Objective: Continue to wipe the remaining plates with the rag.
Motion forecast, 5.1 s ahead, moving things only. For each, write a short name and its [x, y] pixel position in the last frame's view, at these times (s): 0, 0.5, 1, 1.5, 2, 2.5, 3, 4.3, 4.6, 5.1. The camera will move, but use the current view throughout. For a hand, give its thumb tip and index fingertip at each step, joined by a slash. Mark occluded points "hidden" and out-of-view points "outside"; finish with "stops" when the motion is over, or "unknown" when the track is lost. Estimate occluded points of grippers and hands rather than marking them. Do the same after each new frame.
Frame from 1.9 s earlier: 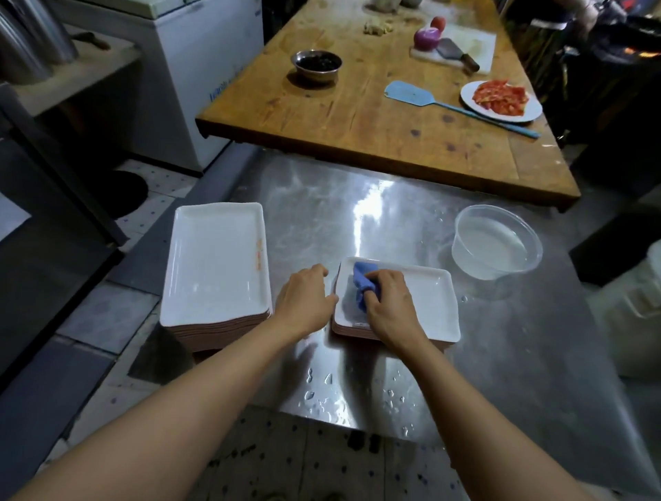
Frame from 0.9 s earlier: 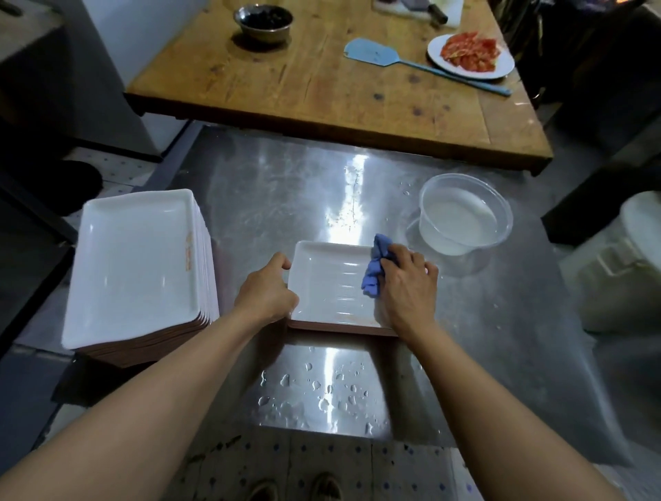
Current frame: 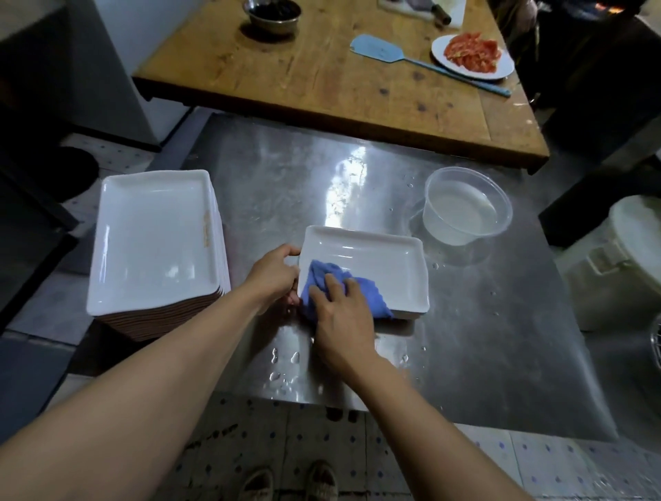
blue rag: [341, 286] [337, 257] [390, 275] [415, 295] [454, 307] [472, 309] [516, 242] [465, 222] [498, 234] [522, 222]
red and white rectangular plate: [364, 271] [364, 271] [364, 271] [364, 271] [366, 270] [379, 257] [406, 224] [413, 164] [424, 176] [411, 224]
left hand: [288, 269]/[305, 255] [301, 274]/[303, 253] [293, 279]/[298, 256] [295, 277]/[297, 257] [364, 295]/[367, 292] [367, 271]/[370, 272] [379, 202]/[378, 202] [321, 134]/[339, 128] [342, 152]/[343, 142] [398, 176]/[401, 126]
right hand: [319, 306]/[314, 288] [309, 281]/[315, 243] [396, 293]/[385, 285] [426, 303]/[423, 295] [473, 322]/[456, 316] [490, 325]/[473, 315] [526, 249]/[517, 216] [437, 223]/[478, 209] [466, 225]/[529, 207] [480, 236]/[528, 195]

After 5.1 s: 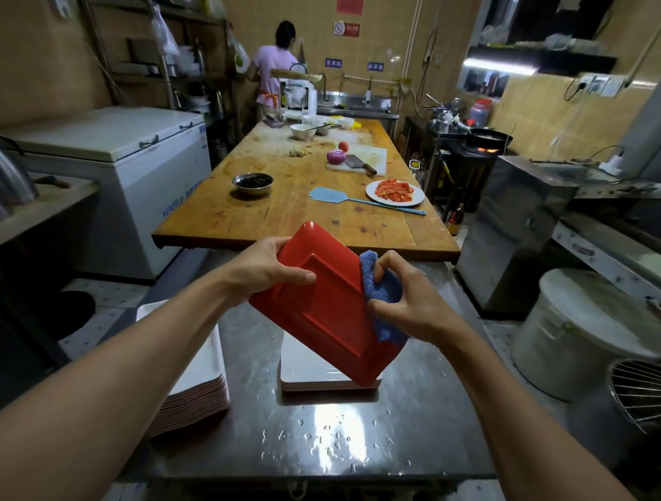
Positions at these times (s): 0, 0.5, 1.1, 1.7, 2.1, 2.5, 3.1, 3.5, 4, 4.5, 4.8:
blue rag: [381, 294] [357, 272] [365, 292] [308, 281] [297, 289] [285, 307] [300, 325] [309, 339] [305, 328] [309, 340] [305, 339]
red and white rectangular plate: [330, 303] [324, 298] [318, 287] [270, 298] [224, 310] [170, 328] [176, 357] [175, 342] stops
left hand: [317, 281]/[319, 258] [300, 275]/[300, 257] [298, 273]/[295, 277] [247, 286]/[249, 292] [184, 297]/[183, 298] [175, 341]/[172, 338] [183, 395]/[186, 385] [217, 373]/[190, 365] [288, 358]/[274, 341] [281, 373]/[286, 352] [277, 374]/[289, 356]
right hand: [366, 304]/[378, 281] [353, 275]/[360, 257] [357, 315]/[357, 288] [301, 294]/[307, 271] [298, 284]/[296, 278] [288, 302]/[290, 294] [305, 323]/[305, 315] [313, 331]/[307, 340] [307, 325]/[305, 327] [309, 344]/[305, 335] [297, 349]/[291, 346]

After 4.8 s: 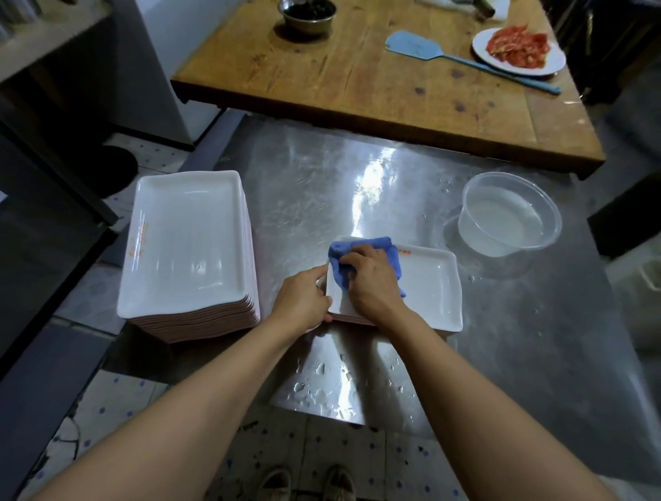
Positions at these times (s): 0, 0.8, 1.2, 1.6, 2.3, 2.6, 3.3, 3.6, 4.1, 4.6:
blue rag: [362, 258] [441, 298] [434, 261] [389, 258] [449, 306] [475, 297] [504, 312] [501, 315] [506, 301] [540, 231]
red and white rectangular plate: [396, 287] [396, 287] [396, 287] [396, 287] [396, 287] [396, 287] [393, 284] [396, 285] [402, 266] [414, 233]
left hand: [320, 297]/[337, 277] [327, 298]/[334, 269] [327, 295]/[337, 263] [327, 294]/[336, 265] [326, 295]/[334, 275] [368, 296]/[369, 271] [376, 312]/[386, 314] [380, 314]/[390, 314] [396, 269]/[407, 262] [404, 211]/[401, 216]
right hand: [350, 270]/[341, 263] [448, 332]/[423, 317] [438, 279]/[437, 267] [371, 284]/[364, 257] [448, 326]/[446, 314] [491, 310]/[479, 310] [522, 326]/[503, 318] [517, 328]/[498, 317] [524, 314]/[502, 307] [566, 241]/[541, 210]

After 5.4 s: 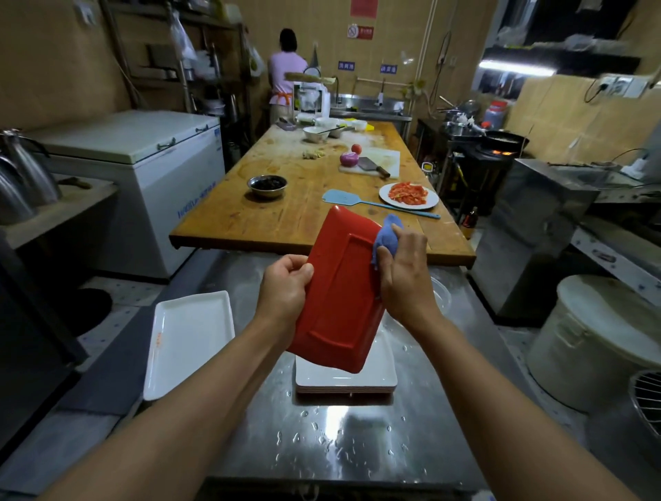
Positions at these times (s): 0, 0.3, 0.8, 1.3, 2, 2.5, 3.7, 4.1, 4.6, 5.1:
blue rag: [386, 239] [386, 264] [421, 301] [409, 266] [392, 280] [319, 284] [267, 294] [281, 303] [294, 320] [330, 332]
red and white rectangular plate: [341, 289] [352, 258] [360, 267] [357, 274] [338, 275] [319, 278] [198, 314] [196, 336] [194, 339] [189, 341]
left hand: [306, 264]/[318, 264] [309, 247]/[318, 242] [317, 242]/[328, 246] [338, 262]/[334, 247] [311, 268]/[304, 269] [283, 262]/[292, 275] [191, 342]/[183, 337] [175, 380]/[181, 375] [200, 405]/[188, 378] [280, 354]/[272, 337]
right hand: [380, 247]/[389, 231] [380, 261]/[395, 250] [401, 303]/[416, 275] [389, 275]/[391, 242] [383, 304]/[387, 259] [292, 301]/[292, 265] [273, 290]/[260, 282] [285, 299]/[272, 289] [296, 315]/[289, 308] [333, 328]/[331, 328]

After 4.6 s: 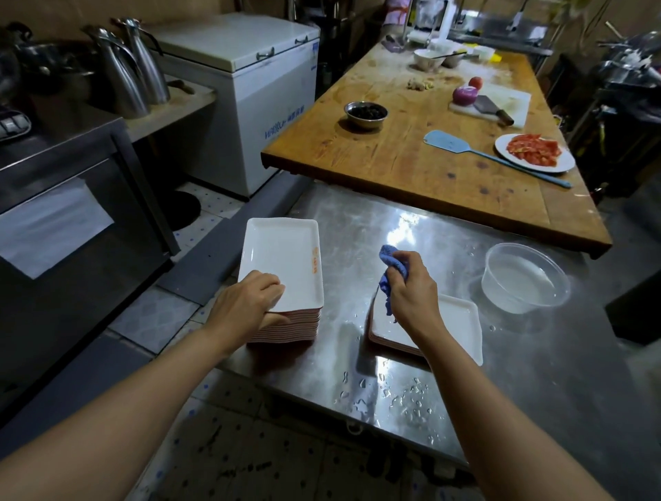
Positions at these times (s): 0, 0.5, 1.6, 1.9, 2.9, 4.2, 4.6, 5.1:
blue rag: [390, 271] [424, 293] [447, 304] [395, 292] [447, 338] [477, 342] [503, 347] [524, 348]
left hand: [282, 329]/[274, 299] [367, 302]/[361, 282] [371, 320]/[377, 309] [375, 320]/[378, 305] [369, 322]/[377, 304] [379, 324]/[376, 304] [428, 348]/[426, 348] [435, 339]/[439, 340]
right hand: [394, 266]/[388, 256] [428, 289]/[425, 289] [442, 321]/[444, 312] [396, 307]/[392, 297] [460, 352]/[452, 349] [490, 362]/[483, 359] [518, 364]/[505, 360] [543, 370]/[523, 355]

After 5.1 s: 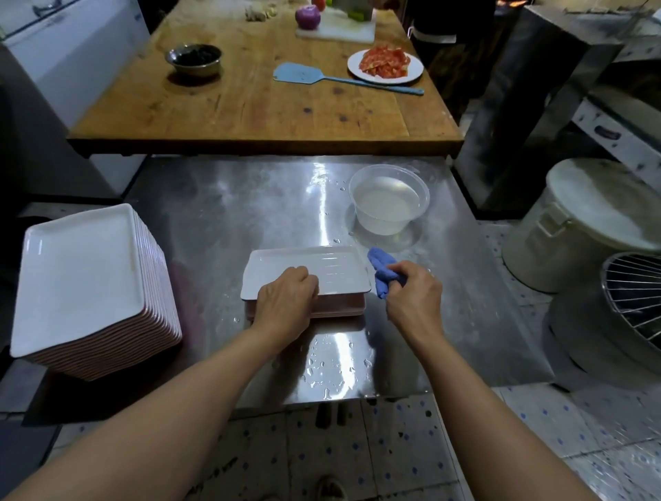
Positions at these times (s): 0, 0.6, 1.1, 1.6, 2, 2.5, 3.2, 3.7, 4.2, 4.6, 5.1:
blue rag: [383, 270] [349, 198] [256, 136] [323, 148] [321, 228] [360, 209] [335, 129] [298, 179] [142, 196] [189, 174] [158, 203]
red and white rectangular plate: [307, 273] [294, 236] [256, 238] [277, 221] [265, 172] [260, 203] [256, 181] [243, 175] [212, 190] [130, 223] outside
left hand: [305, 291]/[308, 291] [263, 207]/[268, 212] [183, 199]/[195, 203] [191, 194]/[202, 192] [177, 169]/[183, 167] [181, 137]/[174, 81] [181, 155]/[175, 129] [179, 147]/[182, 157] [115, 162]/[160, 189] [19, 206]/[46, 216] outside
right hand: [403, 284]/[384, 276] [362, 201]/[349, 178] [263, 159]/[262, 129] [316, 161]/[328, 135] [314, 223]/[342, 188] [340, 229]/[351, 160] [340, 160]/[333, 107] [294, 226]/[292, 162] [122, 232]/[117, 165] [189, 196]/[194, 160] [167, 186]/[141, 195]

